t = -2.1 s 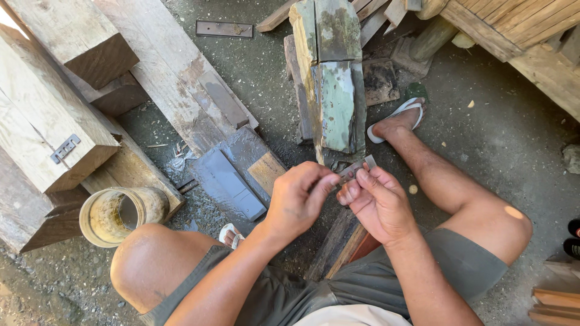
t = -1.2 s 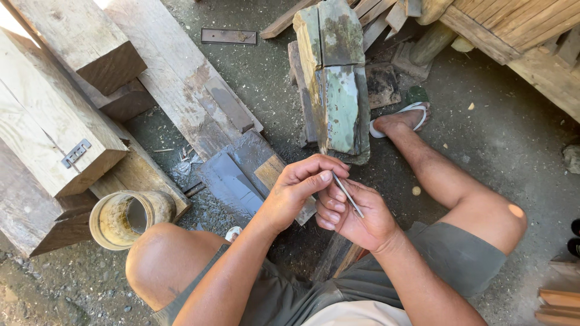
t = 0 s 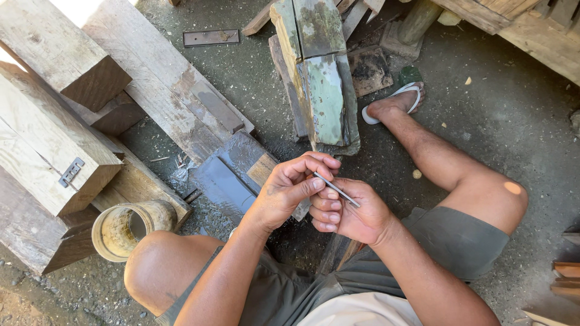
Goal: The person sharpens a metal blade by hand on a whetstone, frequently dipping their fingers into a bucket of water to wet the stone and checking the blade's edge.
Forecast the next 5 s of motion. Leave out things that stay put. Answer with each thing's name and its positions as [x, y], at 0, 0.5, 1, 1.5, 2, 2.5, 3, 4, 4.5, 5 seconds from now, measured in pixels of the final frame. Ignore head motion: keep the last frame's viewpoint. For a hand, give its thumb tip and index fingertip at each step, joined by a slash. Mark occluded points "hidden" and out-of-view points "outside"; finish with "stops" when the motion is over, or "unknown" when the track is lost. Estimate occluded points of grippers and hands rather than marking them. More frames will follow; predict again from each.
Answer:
slotted metal planer blade: [337, 189] [335, 195] [336, 136] [335, 132] [328, 108] [327, 114] [334, 138] [334, 127] [328, 109] [327, 78]
left hand: [325, 185]/[328, 183] [313, 182]/[315, 178] [322, 128]/[335, 112] [327, 122]/[329, 120] [330, 112]/[334, 109] [324, 112]/[331, 111] [329, 118]/[335, 117] [327, 115]/[335, 114] [327, 105]/[333, 104] [326, 88]/[329, 86]
right hand: [332, 177]/[337, 196] [342, 184]/[346, 205] [342, 146]/[349, 154] [339, 145]/[346, 135] [334, 133]/[335, 111] [331, 124]/[331, 100] [337, 137]/[338, 117] [336, 135]/[338, 112] [335, 129]/[338, 108] [331, 104]/[331, 81]

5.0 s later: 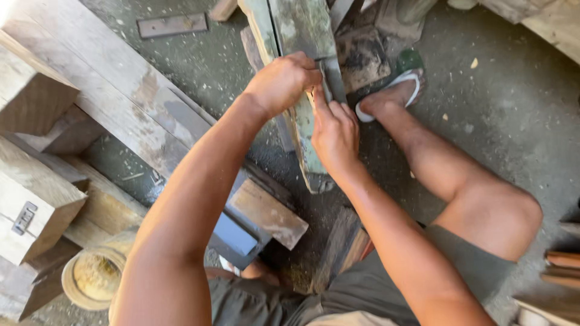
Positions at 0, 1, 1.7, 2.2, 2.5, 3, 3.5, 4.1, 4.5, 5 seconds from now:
slotted metal planer blade: [312, 97] [322, 128] [321, 130] [354, 208] [353, 239] [63, 267] [82, 266] [98, 265] [190, 256] [233, 239]
left hand: [311, 107]/[315, 104] [318, 124]/[326, 122] [318, 131]/[327, 130] [338, 195]/[352, 180] [320, 236]/[324, 206] [85, 272]/[87, 266] [138, 243]/[136, 239] [100, 263]/[105, 257] [165, 260]/[173, 249] [167, 242]/[170, 220]
right hand: [319, 129]/[318, 102] [329, 147]/[330, 123] [329, 151]/[328, 119] [364, 220]/[357, 201] [361, 249]/[335, 238] [323, 239]/[303, 241] [342, 232]/[327, 232] [313, 236]/[300, 234] [255, 294]/[247, 270] [250, 255]/[254, 252]

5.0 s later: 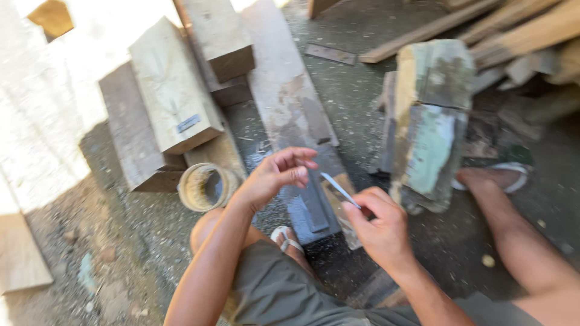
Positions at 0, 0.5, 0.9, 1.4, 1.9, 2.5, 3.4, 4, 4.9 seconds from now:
slotted metal planer blade: [341, 191] [362, 251] [366, 248] [377, 220] [368, 224] [372, 220] [380, 226] [390, 247] [443, 252]
slotted metal planer blade: [188, 123] [188, 123] [180, 121] [286, 165] [365, 216] [375, 220] [379, 222] [388, 244] [325, 167]
left hand: [285, 173]/[293, 160] [187, 120]/[179, 113] [184, 128]/[177, 121] [272, 159]/[271, 159] [351, 208]/[351, 208] [359, 215]/[356, 211] [359, 203]/[363, 215] [377, 232]/[380, 224] [311, 156]/[309, 150]
right hand: [348, 209]/[351, 210] [368, 266]/[371, 269] [371, 262]/[372, 265] [383, 241]/[377, 241] [378, 243]/[372, 247] [382, 240]/[372, 241] [392, 243]/[385, 245] [412, 254]/[408, 275] [457, 267]/[456, 289]

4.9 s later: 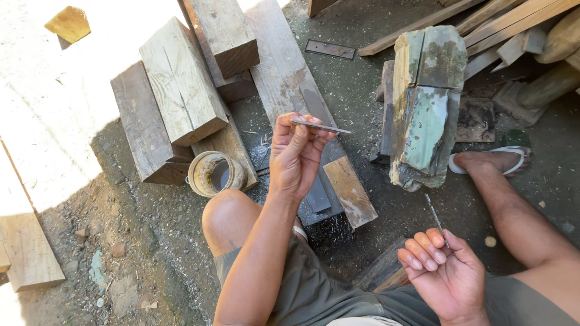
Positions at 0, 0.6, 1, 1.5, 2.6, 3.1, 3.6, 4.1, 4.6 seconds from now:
slotted metal planer blade: [436, 218] [428, 213] [420, 208] [426, 187] [367, 156] [308, 145] [275, 149] hidden hidden
slotted metal planer blade: [321, 127] [338, 139] [335, 147] [359, 157] [361, 160] [303, 153] [274, 159] hidden hidden
flat brown wooden block: [350, 192] [350, 192] [350, 192] [350, 192] [350, 192] [338, 201] [469, 16] outside hidden
left hand: [309, 126]/[307, 121] [322, 134]/[324, 128] [326, 137]/[328, 132] [338, 151]/[340, 149] [337, 155]/[343, 151] [285, 142]/[291, 137] [258, 148]/[269, 141] [264, 151]/[270, 144] [269, 137]/[271, 131]
right hand: [449, 230]/[449, 251] [440, 222]/[438, 242] [432, 219]/[428, 236] [430, 204]/[420, 205] [388, 210]/[382, 208] [361, 222]/[360, 225] [497, 61]/[485, 68] [575, 4]/[569, 7] [423, 156]/[416, 157]

